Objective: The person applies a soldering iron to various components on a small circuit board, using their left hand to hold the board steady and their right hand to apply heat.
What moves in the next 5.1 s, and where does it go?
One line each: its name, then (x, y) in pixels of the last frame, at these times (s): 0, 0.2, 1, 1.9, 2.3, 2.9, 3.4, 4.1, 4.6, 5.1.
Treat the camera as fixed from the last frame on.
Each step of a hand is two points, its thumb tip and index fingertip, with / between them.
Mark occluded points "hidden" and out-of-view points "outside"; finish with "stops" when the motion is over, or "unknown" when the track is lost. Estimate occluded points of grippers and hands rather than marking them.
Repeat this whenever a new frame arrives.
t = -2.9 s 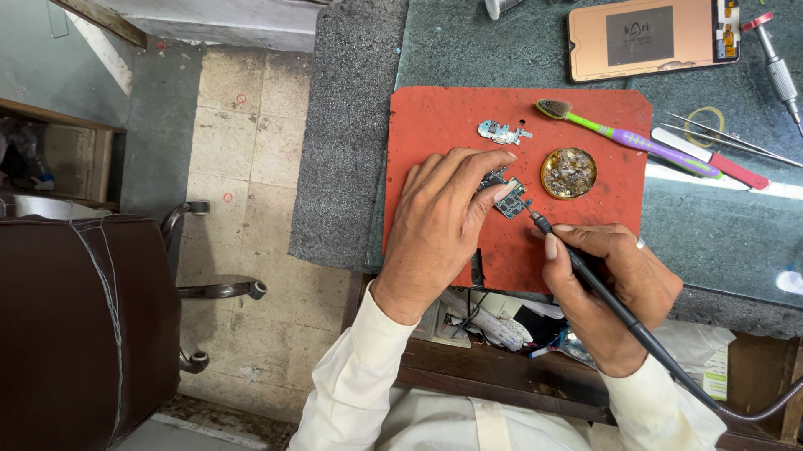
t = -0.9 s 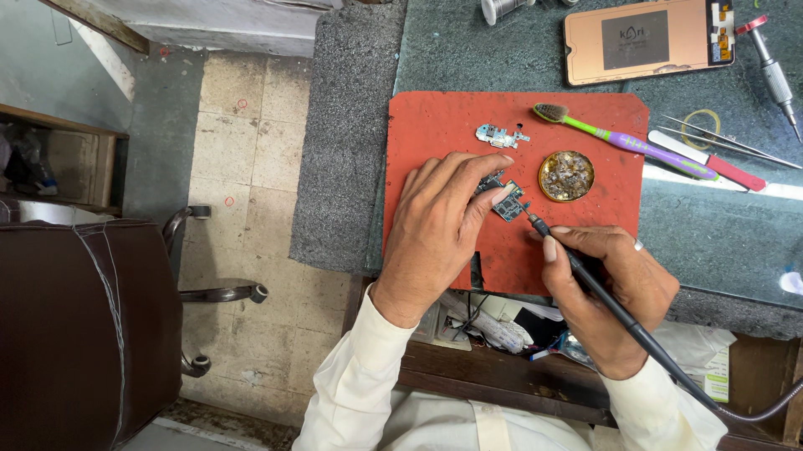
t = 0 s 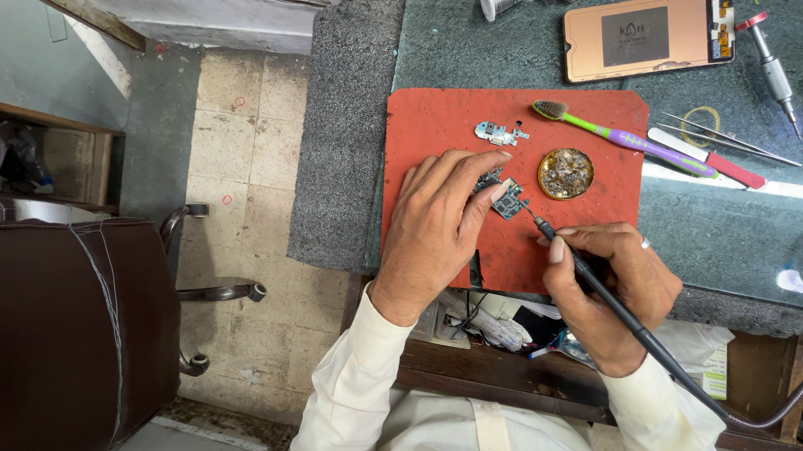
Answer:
black soldering iron: (598, 288) (598, 288) (598, 288) (604, 289) (616, 285) (615, 288) (649, 288) (592, 299) (579, 303) (573, 301)
dark rectangular circuit board: (502, 197) (502, 197) (502, 197) (504, 200) (505, 198) (511, 209) (513, 213) (523, 200) stops
left hand: (500, 190)/(504, 153) (499, 190)/(504, 153) (499, 192)/(504, 155) (501, 189)/(505, 151) (494, 186)/(507, 149) (507, 228)/(525, 158) (474, 229)/(522, 191) (515, 185)/(526, 161) (497, 193)/(507, 169) (497, 193)/(505, 172)
right hand: (559, 240)/(577, 244) (555, 241)/(574, 243) (552, 240)/(575, 243) (565, 240)/(583, 242) (592, 239)/(603, 224) (578, 237)/(594, 225) (632, 246)/(652, 226) (543, 251)/(567, 238) (536, 253)/(558, 250) (527, 248)/(547, 242)

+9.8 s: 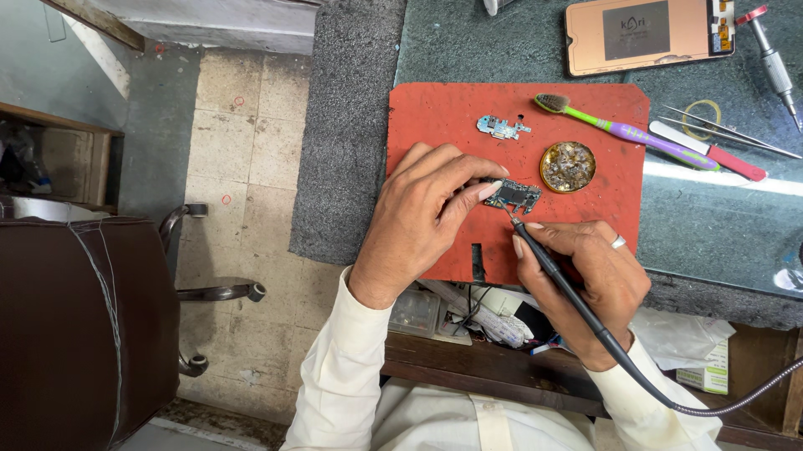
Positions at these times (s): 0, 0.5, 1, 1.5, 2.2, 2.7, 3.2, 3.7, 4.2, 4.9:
black soldering iron: (567, 292) (576, 294) (580, 294) (582, 294) (600, 302) (591, 295) (609, 284) (651, 261) (650, 263) (570, 284)
left hand: (487, 189)/(495, 172) (488, 189)/(496, 172) (490, 189)/(497, 168) (487, 188)/(498, 166) (541, 342)/(532, 316) unknown
right hand: (519, 243)/(540, 234) (530, 242)/(550, 239) (534, 243)/(555, 242) (540, 244)/(558, 243) (555, 243)/(579, 247) (554, 252)/(578, 247) (570, 232)/(595, 233) (603, 195)/(624, 198) (605, 205)/(624, 209) (533, 240)/(545, 230)

